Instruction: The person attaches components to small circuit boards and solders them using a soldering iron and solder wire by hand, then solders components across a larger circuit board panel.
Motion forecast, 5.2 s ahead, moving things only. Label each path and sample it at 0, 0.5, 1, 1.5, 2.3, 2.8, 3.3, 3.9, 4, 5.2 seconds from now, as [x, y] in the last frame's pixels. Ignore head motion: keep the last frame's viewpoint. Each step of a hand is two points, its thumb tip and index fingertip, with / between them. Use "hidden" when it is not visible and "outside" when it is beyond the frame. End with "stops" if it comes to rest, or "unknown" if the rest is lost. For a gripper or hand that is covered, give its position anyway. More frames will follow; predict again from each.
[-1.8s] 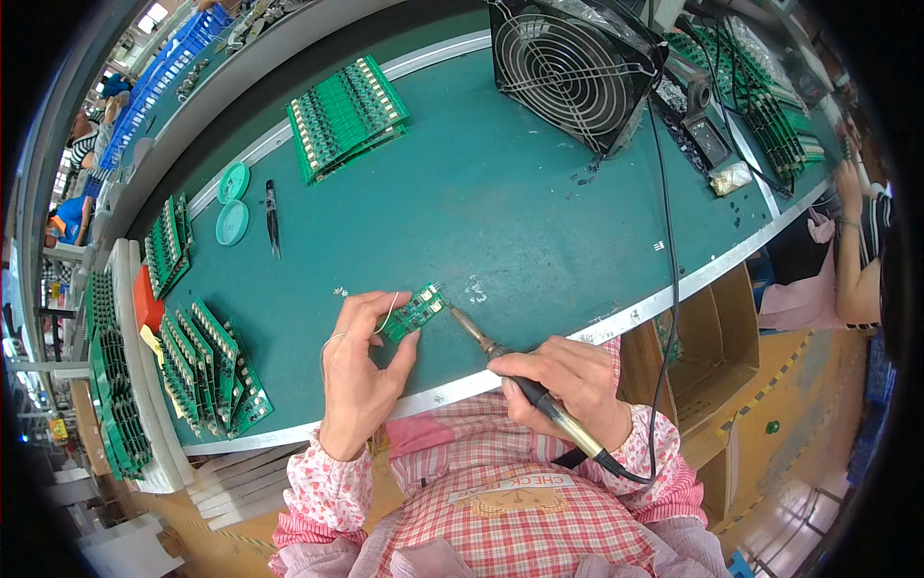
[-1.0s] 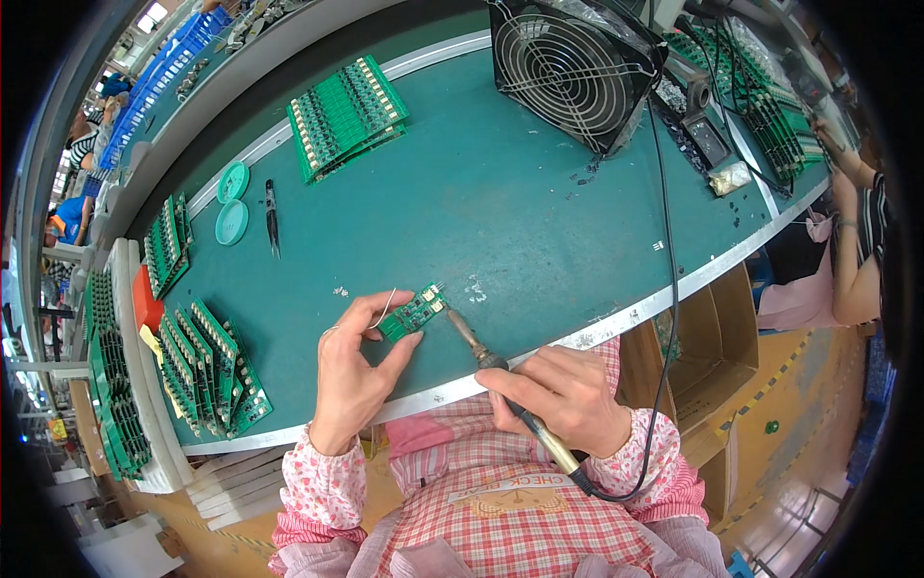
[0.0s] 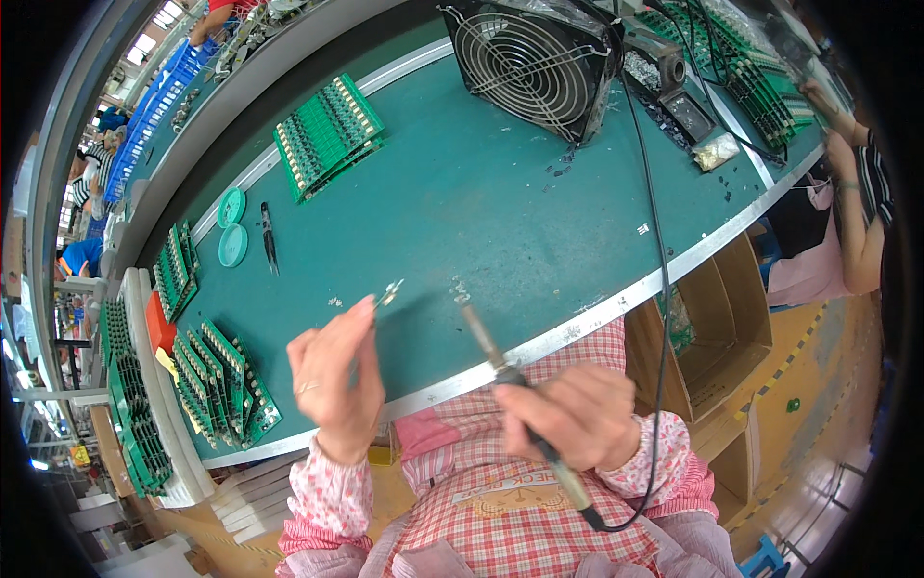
soldering iron: [528, 410] [551, 384] [613, 346] [652, 365] [539, 399] [545, 400] [575, 384] [607, 365] [669, 287] [557, 304]
small green circuit board: [381, 303] [365, 307] [377, 312] [402, 316] [417, 331] [417, 332] [416, 332] [408, 326] [403, 322] [431, 320]
solder wire: [321, 381] [335, 315] [334, 312] [359, 336] [374, 344] [373, 346] [373, 348] [364, 342] [361, 341] [382, 333]
small white connector component: [642, 228] [642, 228] [642, 228] [642, 228] [642, 228] [642, 228] [642, 228] [642, 228] [642, 228] [502, 307]
left hand: [359, 333]/[367, 310] [357, 325]/[353, 294] [371, 326]/[369, 296] [393, 329]/[393, 297] [408, 343]/[410, 315] [407, 344]/[410, 318] [407, 346]/[409, 320] [405, 342]/[403, 312] [406, 343]/[402, 306] [419, 319]/[430, 317]
right hand: [515, 402]/[504, 388] [542, 378]/[534, 358] [602, 325]/[590, 306] [628, 356]/[634, 327] [521, 398]/[507, 376] [525, 399]/[515, 374] unknown

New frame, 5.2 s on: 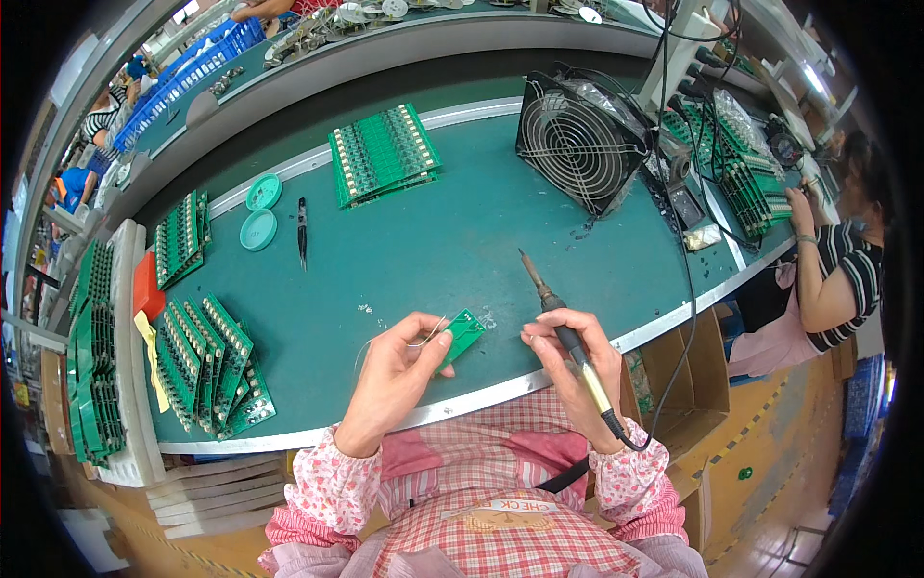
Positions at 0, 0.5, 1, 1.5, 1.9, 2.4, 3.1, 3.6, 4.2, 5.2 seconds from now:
soldering iron: [569, 340] [552, 334] [553, 333] [545, 337] [551, 340] [542, 346] [546, 350] [565, 341] [563, 337] [551, 342]
small green circuit board: [456, 340] [464, 357] [466, 361] [471, 354] [472, 351] [477, 350] [477, 358] [484, 353] [484, 356] [483, 367]
solder wire: [409, 344] [419, 355] [421, 357] [429, 348] stops
small white connector component: [525, 335] [509, 332] [503, 345] [495, 349] [498, 350] [493, 344] [501, 341] [510, 340] [510, 349] [503, 359]
left hand: [448, 336]/[454, 337] [459, 353]/[461, 348] [462, 360]/[464, 353] [469, 354]/[470, 345] [479, 352]/[475, 342] [489, 349]/[490, 334] [496, 353]/[495, 342] [497, 348]/[497, 337] [489, 353]/[491, 343] [488, 372]/[485, 348]
right hand: [535, 345]/[546, 318] [521, 343]/[529, 312] [509, 353]/[525, 318] [503, 358]/[517, 332] [508, 357]/[524, 336] [507, 358]/[515, 335] [517, 354]/[520, 332] [528, 349]/[540, 324] [525, 357]/[540, 322] [519, 362]/[530, 329]

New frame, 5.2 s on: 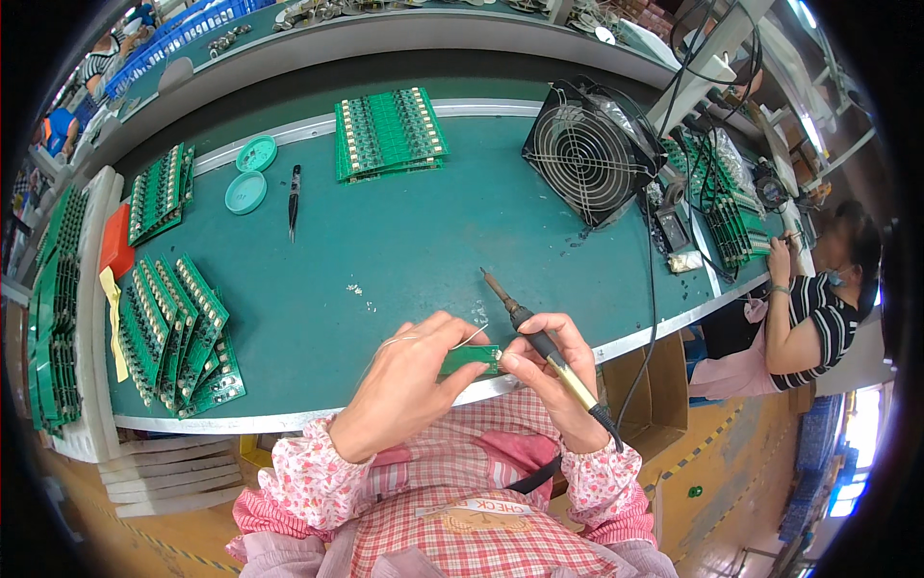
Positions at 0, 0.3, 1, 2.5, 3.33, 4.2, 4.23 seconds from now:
soldering iron: [541, 342] [550, 342] [524, 356] [546, 405] [616, 314] [637, 355] [619, 364]
small green circuit board: [469, 361] [454, 349] [458, 371] stops
solder wire: [419, 338] [402, 326] [420, 351] [400, 344] [447, 332] [403, 383] [404, 385]
small white connector component: [500, 354] [503, 347] [487, 335] [470, 319] hidden [615, 274] [615, 274]
left hand: [477, 367]/[476, 342] [456, 341]/[456, 327] [483, 344]/[482, 330] [459, 332]/[461, 318] [487, 329]/[490, 326] [452, 381]/[447, 385] [455, 385]/[450, 389]
right hand: [508, 360]/[521, 328] [511, 353]/[533, 327] [489, 350]/[509, 342] [528, 404]/[533, 390] [600, 312]/[620, 295] [625, 343]/[625, 333] [603, 354]/[605, 340]

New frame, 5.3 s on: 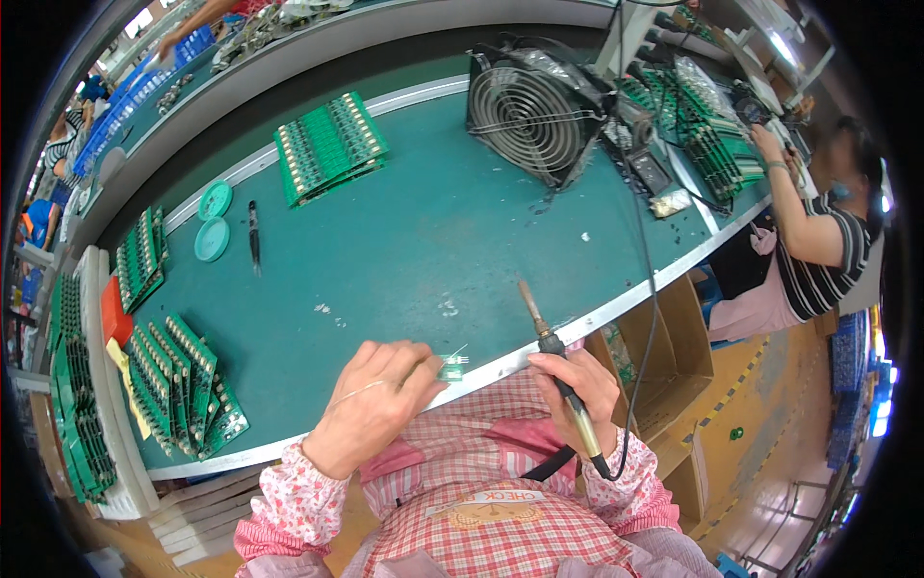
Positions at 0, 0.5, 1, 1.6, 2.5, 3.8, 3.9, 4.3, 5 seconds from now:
soldering iron: [563, 376] [681, 179] [643, 313] [746, 381] [744, 359] [520, 315] [515, 317] [514, 320] [517, 326]
small green circuit board: [442, 368] [426, 336] [428, 329] [405, 309] [405, 309] [410, 344] [412, 348] [412, 360] [410, 363]
solder wire: [384, 383] [367, 333] [373, 331] [578, 257] [629, 240] [381, 341] [384, 347] [379, 347] [376, 352]
small white connector component: [585, 236] [585, 236] [585, 236] [585, 236] [585, 236] [480, 335] [475, 339] stops
left hand: [431, 390]/[434, 367] [420, 340]/[416, 332] [421, 333]/[422, 324] [616, 270]/[614, 266] [660, 263]/[669, 256] [437, 359]/[431, 318] [442, 366]/[441, 325] [442, 358]/[444, 333] [452, 364]/[442, 342]
right hand: [536, 373]/[539, 354] [666, 162]/[666, 146] [617, 307]/[624, 287] [716, 397]/[734, 379] [722, 357]/[735, 346] [487, 334]/[497, 298] [479, 339]/[490, 303] [475, 342]/[487, 305] [478, 349]/[491, 312]

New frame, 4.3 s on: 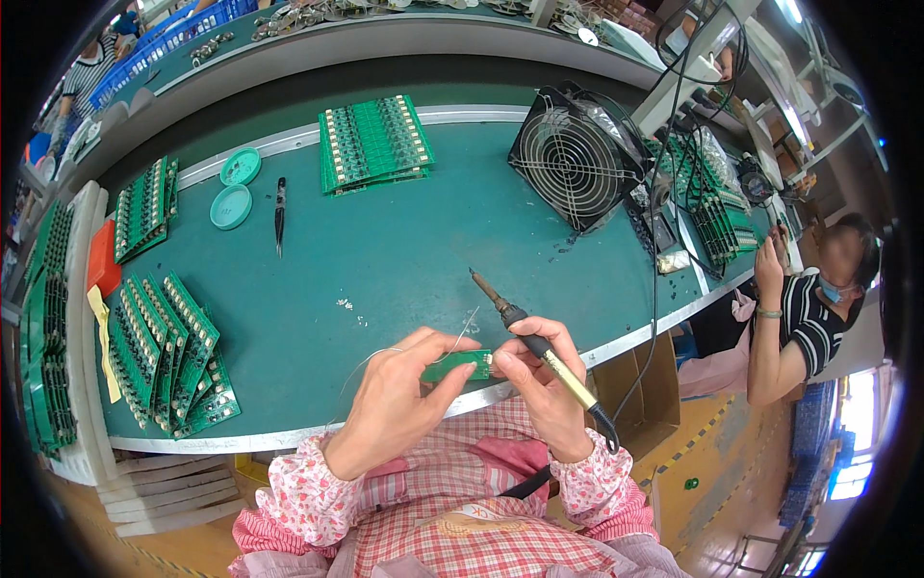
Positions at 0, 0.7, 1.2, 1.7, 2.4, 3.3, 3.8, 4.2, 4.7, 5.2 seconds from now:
soldering iron: [537, 344] [539, 350] [541, 362] [546, 381] [539, 387] [538, 394] [592, 416] [598, 453] [598, 469] [593, 466]
small green circuit board: [458, 367] [456, 369] [456, 375] [464, 387] [459, 393] [463, 398] [449, 384] stops
solder wire: [406, 350] [402, 354] [401, 358] [399, 370] [397, 377] [403, 393] [367, 426] [353, 430] stops
small white connector component: [489, 358] [490, 362] [491, 368] [492, 380] [487, 387] [486, 396] [453, 388] [445, 395] stops
left hand: [468, 370]/[472, 346] [477, 377]/[470, 354] [480, 380]/[466, 363] [482, 393]/[473, 376] [473, 403]/[462, 387] [473, 411]/[462, 392] [435, 404]/[449, 397] [426, 406]/[439, 400] unknown
right hand: [498, 359]/[514, 327] [498, 366]/[517, 333] [496, 376]/[517, 345] [495, 390]/[525, 372] [496, 395]/[520, 382] [491, 406]/[514, 392] [566, 416]/[577, 394] [578, 468]/[592, 439] [581, 484]/[590, 457] [580, 482]/[587, 455]

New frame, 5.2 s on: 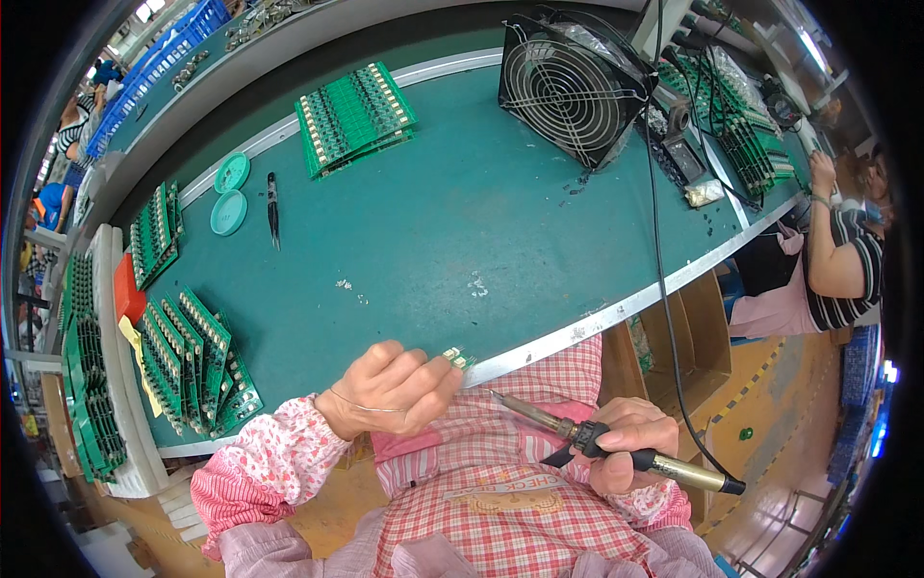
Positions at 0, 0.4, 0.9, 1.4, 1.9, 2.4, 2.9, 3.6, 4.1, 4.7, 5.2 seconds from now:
soldering iron: [616, 445] [620, 387] [603, 388] [606, 396] [605, 398] [609, 399] [603, 401] [615, 402] [562, 345] [538, 342] [540, 316]
small green circuit board: [452, 360] [454, 385] [450, 392] [452, 393] [453, 392] [454, 391] [456, 392] [456, 389] [435, 341] [454, 348] [458, 341]
solder wire: [367, 407] [356, 424] [359, 433] [357, 431] [356, 429] [355, 427] [354, 426] [356, 423] [337, 391] [351, 369] [346, 360]
small white connector component: [459, 361] [462, 388] [459, 397] [461, 398] [462, 397] [463, 395] [462, 397] [462, 392] [462, 331] [465, 326] [471, 317]
left hand: [438, 379]/[451, 370] [440, 396]/[451, 396] [442, 407]/[451, 416] [443, 407]/[452, 416] unknown
right hand: [601, 464]/[609, 432] [613, 385]/[605, 377] [582, 384]/[578, 378] [581, 391]/[576, 386] [578, 394]/[573, 389] [579, 396]/[575, 389] [567, 399]/[568, 389] [588, 397]/[584, 388] [518, 352]/[529, 323] [495, 349]/[506, 311] [497, 331]/[508, 295]

